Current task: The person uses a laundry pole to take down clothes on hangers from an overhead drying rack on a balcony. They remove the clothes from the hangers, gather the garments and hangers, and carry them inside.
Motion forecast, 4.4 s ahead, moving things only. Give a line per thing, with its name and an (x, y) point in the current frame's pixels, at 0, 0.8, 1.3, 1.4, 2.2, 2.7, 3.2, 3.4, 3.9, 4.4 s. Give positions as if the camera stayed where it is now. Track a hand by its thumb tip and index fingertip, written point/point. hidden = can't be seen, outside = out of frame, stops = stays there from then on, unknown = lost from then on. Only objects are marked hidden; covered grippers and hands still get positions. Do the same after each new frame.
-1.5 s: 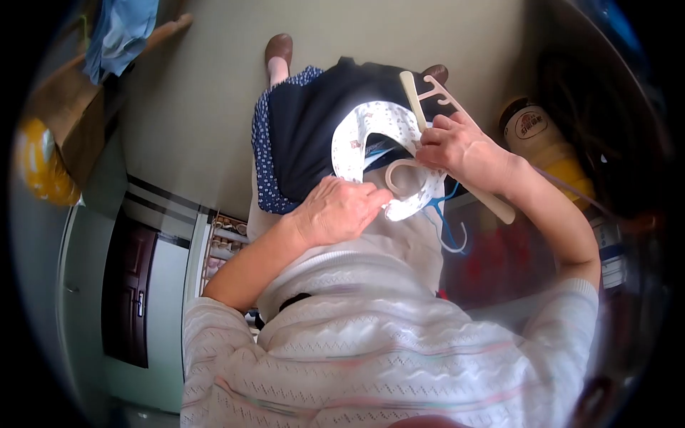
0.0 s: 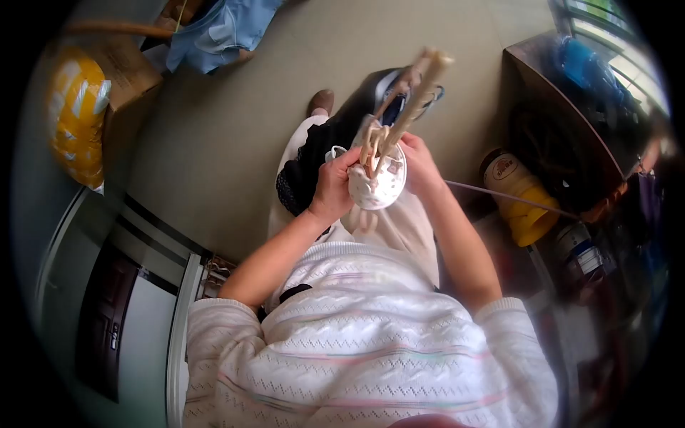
cream plastic baby hangers: (394, 123) (208, 126) (193, 139) (189, 134) (202, 54) (366, 40) (430, 24) (467, 4) outside outside
white patterned baby bib: (377, 180) (224, 160) (196, 176) (192, 172) (223, 90) (370, 49) (465, 58) (467, 6) outside outside
bunch of dark shorts on hangers: (326, 150) (357, 54) (246, 16) (240, 19) (253, 8) stops
left hand: (374, 174)/(375, 153) (221, 163)/(223, 153) (194, 179)/(199, 182) (191, 173)/(196, 179) (201, 67)/(224, 83) (353, 22)/(366, 28) (444, 41)/(447, 44) (478, 21)/(473, 22) outside outside
right hand: (384, 133)/(374, 135) (328, 42)/(313, 59) outside/(194, 1) (173, 5)/(177, 6) (254, 80)/(246, 63) (389, 94)/(390, 72) (497, 90)/(492, 79) (505, 51)/(504, 35) (489, 30)/(482, 27) (472, 45)/(465, 47)

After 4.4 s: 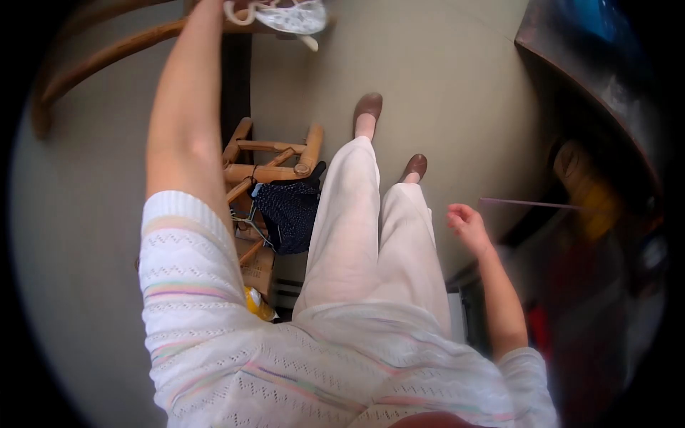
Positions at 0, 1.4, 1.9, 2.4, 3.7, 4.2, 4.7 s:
white patterned baby bib: (291, 16) outside stops
purple laundry pole: (530, 203) (561, 197) (569, 257) (516, 315) hidden hidden hidden
left hand: (268, 3)/outside (466, 250)/(462, 240) (535, 310)/(538, 303) (516, 375)/(519, 372) outside outside outside
right hand: (451, 216)/(449, 209) (571, 204)/(567, 205) (551, 318)/(552, 313) (511, 331)/(512, 326) (558, 390)/(559, 385) (573, 411)/(575, 407) (577, 426)/(580, 422)

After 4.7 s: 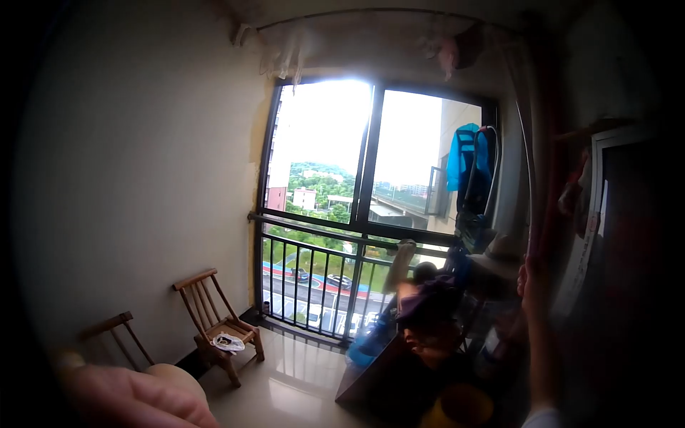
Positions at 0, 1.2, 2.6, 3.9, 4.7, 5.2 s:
purple laundry pole: (532, 171) (486, 126) (471, 130) (292, 260) (210, 397) (200, 401)
leopard print underwear on wire hanger: (469, 45) hidden hidden (272, 259) (182, 399) (173, 416)
left hand: (239, 363)/(214, 323) (402, 277)/(401, 261) (360, 303)/(361, 290) (214, 349)/(204, 340) (180, 403)/(176, 393) (154, 406)/(156, 400)
right hand: (531, 255)/(524, 262) (486, 144)/(482, 150) (470, 133)/(465, 141) (310, 303)/(313, 305) (251, 407)/(256, 407) (223, 407)/(228, 407)

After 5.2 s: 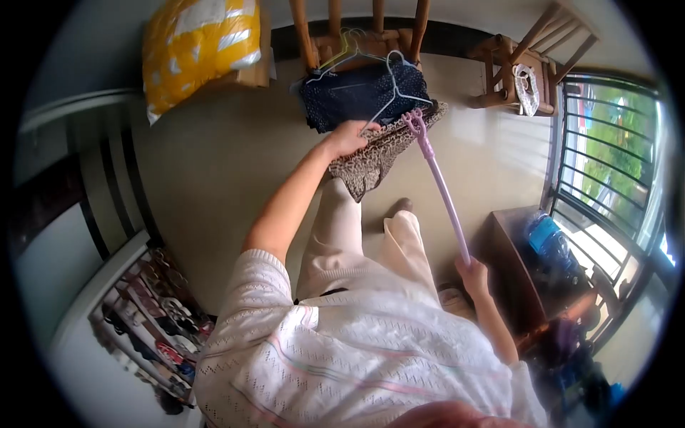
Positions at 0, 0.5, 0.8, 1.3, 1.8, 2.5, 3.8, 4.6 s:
purple laundry pole: (444, 193) (450, 196) (492, 234) (530, 369) outside hidden hidden hidden
leopard print underwear on wire hanger: (380, 150) (362, 97) stops
left hand: (366, 142)/(379, 130) (390, 146)/(393, 138) (488, 281)/(489, 279) (568, 407)/(571, 402) unknown
right hand: (458, 261)/(461, 267) (439, 256)/(439, 260) (451, 299)/(449, 297) (428, 354)/(424, 356) (512, 421)/(511, 418) unknown

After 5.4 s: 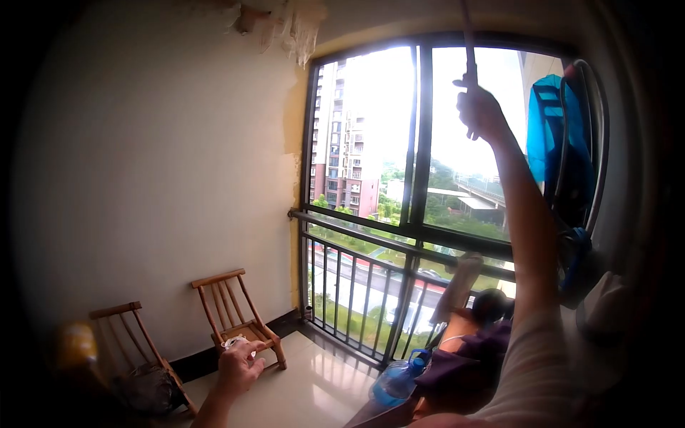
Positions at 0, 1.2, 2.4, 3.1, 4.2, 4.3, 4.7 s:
purple laundry pole: (470, 48) (217, 364) (514, 141) (525, 61) (474, 28) (473, 29) (464, 38)
pink tutu baby garment on yellow hanger: hidden (130, 322) (248, 409) (249, 413) (259, 417) (260, 416) (265, 423)
left hand: (264, 362)/(262, 347) (121, 260)/(122, 260) (231, 374)/(236, 371) (243, 385)/(247, 380) (250, 390)/(251, 385) stops
right hand: (468, 79)/(457, 85) (258, 419)/(264, 424) (436, 310)/(433, 315) (526, 133)/(522, 143) (478, 51)/(469, 67) (473, 45)/(467, 61) (464, 53)/(455, 66)

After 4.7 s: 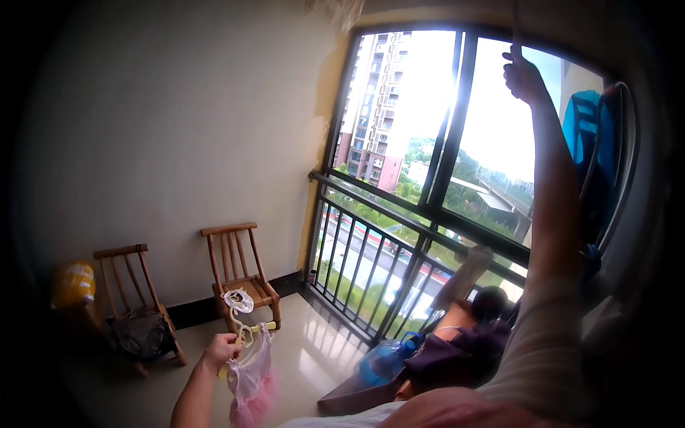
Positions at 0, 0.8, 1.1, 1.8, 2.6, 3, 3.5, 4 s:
purple laundry pole: (516, 32) (297, 261) (271, 306) (186, 364) (210, 336) (249, 333) (289, 320) (284, 320)
pink tutu baby garment on yellow hanger: (252, 380) (162, 363) (141, 345) (135, 362) (163, 303) (188, 315) (218, 309) (240, 304)
white baby garment on pink hanger: hidden (273, 191) (228, 231) (143, 348) (162, 284) (189, 297) (245, 284) (262, 295)
left hand: (243, 348)/(246, 343) (143, 337)/(147, 330) (118, 316)/(122, 311) (116, 304)/(124, 311) (153, 275)/(152, 273) (181, 296)/(181, 296) (241, 281)/(242, 281) (229, 296)/(228, 296)
right hand: (514, 46)/(503, 57) (289, 268)/(294, 277) (274, 332)/(280, 337) (235, 400)/(246, 403) (239, 366)/(242, 370) (246, 357)/(247, 360) (279, 346)/(281, 350) (269, 334)/(269, 336)

